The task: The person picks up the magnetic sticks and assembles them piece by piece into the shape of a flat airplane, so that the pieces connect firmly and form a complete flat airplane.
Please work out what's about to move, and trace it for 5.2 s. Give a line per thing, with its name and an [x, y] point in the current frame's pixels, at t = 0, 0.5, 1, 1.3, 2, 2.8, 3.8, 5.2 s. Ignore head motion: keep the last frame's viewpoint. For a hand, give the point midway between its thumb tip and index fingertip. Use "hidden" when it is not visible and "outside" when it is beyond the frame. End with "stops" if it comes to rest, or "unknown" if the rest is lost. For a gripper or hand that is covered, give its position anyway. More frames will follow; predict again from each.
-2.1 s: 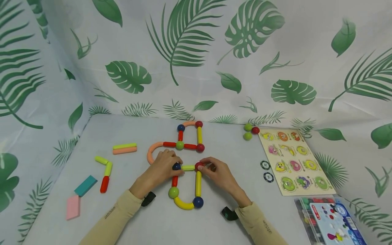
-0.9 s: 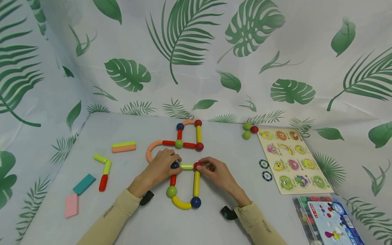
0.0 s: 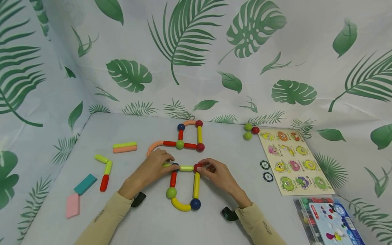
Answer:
long peach magnetic stick: [126, 149] [126, 149] [125, 150] [136, 150] [213, 162] [220, 174] [218, 160] [214, 153]
left hand: [182, 164] [134, 149] [129, 151] [141, 152] [215, 162] [219, 167] [152, 158] [128, 146]
right hand: [204, 167] [207, 166] [210, 167] [215, 166] [233, 163] [238, 167] [230, 162] [228, 155]

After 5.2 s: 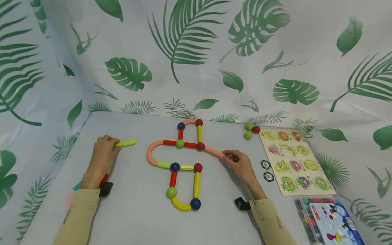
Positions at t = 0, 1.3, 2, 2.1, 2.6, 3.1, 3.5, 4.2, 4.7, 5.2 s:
long lime magnetic stick: [126, 144] [221, 178] [219, 179] [219, 179] [220, 176] [214, 167] stops
left hand: [128, 145] [222, 178] [205, 165] [202, 165] [198, 169] stops
right hand: [229, 155] [241, 157] [235, 167] [234, 171] [231, 177] [225, 167] [223, 164] [240, 152] [259, 134] [253, 133]

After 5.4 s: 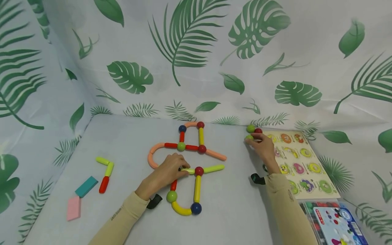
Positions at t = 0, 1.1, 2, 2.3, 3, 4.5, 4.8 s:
magnetic stick airplane assembly: [183, 167] [183, 167] [183, 166] [182, 166] [183, 165] [174, 166] [174, 165]
long peach magnetic stick: [216, 154] [216, 154] [216, 154] [216, 154] [216, 154] [204, 154] [204, 154]
long lime magnetic stick: [214, 169] [214, 169] [214, 169] [214, 169] [215, 166] [203, 165] [206, 166]
green magnetic ball: [249, 139] [231, 161] [229, 162] [228, 162] [228, 161] [218, 161] [218, 161]
left hand: [196, 172] [199, 170] [210, 171] [211, 171] [214, 169] [149, 160] [121, 165]
right hand: [255, 137] [236, 159] [234, 161] [234, 161] [234, 160] [224, 160] [224, 160]

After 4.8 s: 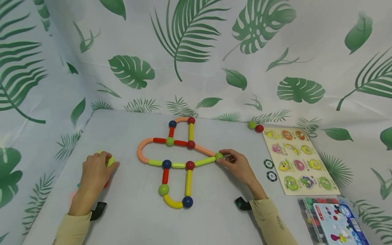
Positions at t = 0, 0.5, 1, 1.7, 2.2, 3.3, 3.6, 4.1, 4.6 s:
short red magnetic stick: [107, 184] hidden hidden [120, 168] [135, 161] [215, 177] [212, 176] [211, 176] [218, 171]
short lime magnetic stick: [110, 162] [113, 164] [133, 159] [132, 164] hidden [133, 163] stops
left hand: [122, 160] [122, 162] [140, 158] [132, 169] [147, 161] [224, 176] [218, 166] [183, 158] [179, 163]
right hand: [225, 156] [226, 157] [227, 157] [227, 157] [227, 157] [236, 153] [234, 155] [222, 174] [227, 172]

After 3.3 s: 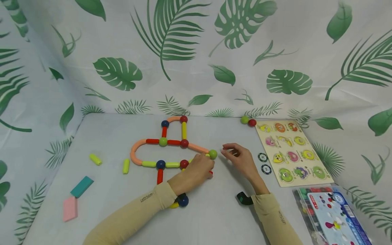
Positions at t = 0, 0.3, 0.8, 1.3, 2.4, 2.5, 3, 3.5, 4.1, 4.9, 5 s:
short red magnetic stick: [209, 174] [205, 173] [204, 173] [211, 168] [222, 151] stops
short lime magnetic stick: [126, 166] [126, 166] [126, 166] [126, 166] [126, 166] [126, 166] [125, 165] [124, 161] [190, 149] [217, 173] [217, 173]
left hand: [218, 173] [211, 163] [176, 158] [172, 162] [168, 160] [161, 158] [132, 168] [132, 163] [196, 153] [221, 172] [219, 168]
right hand: [229, 149] [228, 151] [216, 171] [221, 169] [231, 149] [231, 149] [235, 148] [236, 148] [241, 147] stops

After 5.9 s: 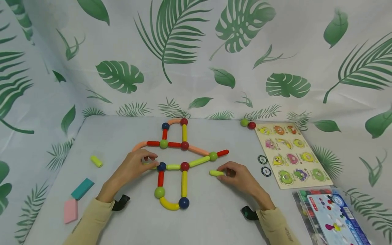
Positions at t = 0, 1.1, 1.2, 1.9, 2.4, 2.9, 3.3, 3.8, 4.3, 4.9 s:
short lime magnetic stick: [217, 174] [222, 161] stops
red magnetic ball: [252, 125] [252, 125] [252, 125] [252, 126] [251, 126] [249, 134] [235, 149] [232, 151] stops
right hand: [225, 174] [230, 162] [232, 160] [260, 124] [258, 124] [255, 134] [242, 150] [238, 150] [251, 126] [250, 122]

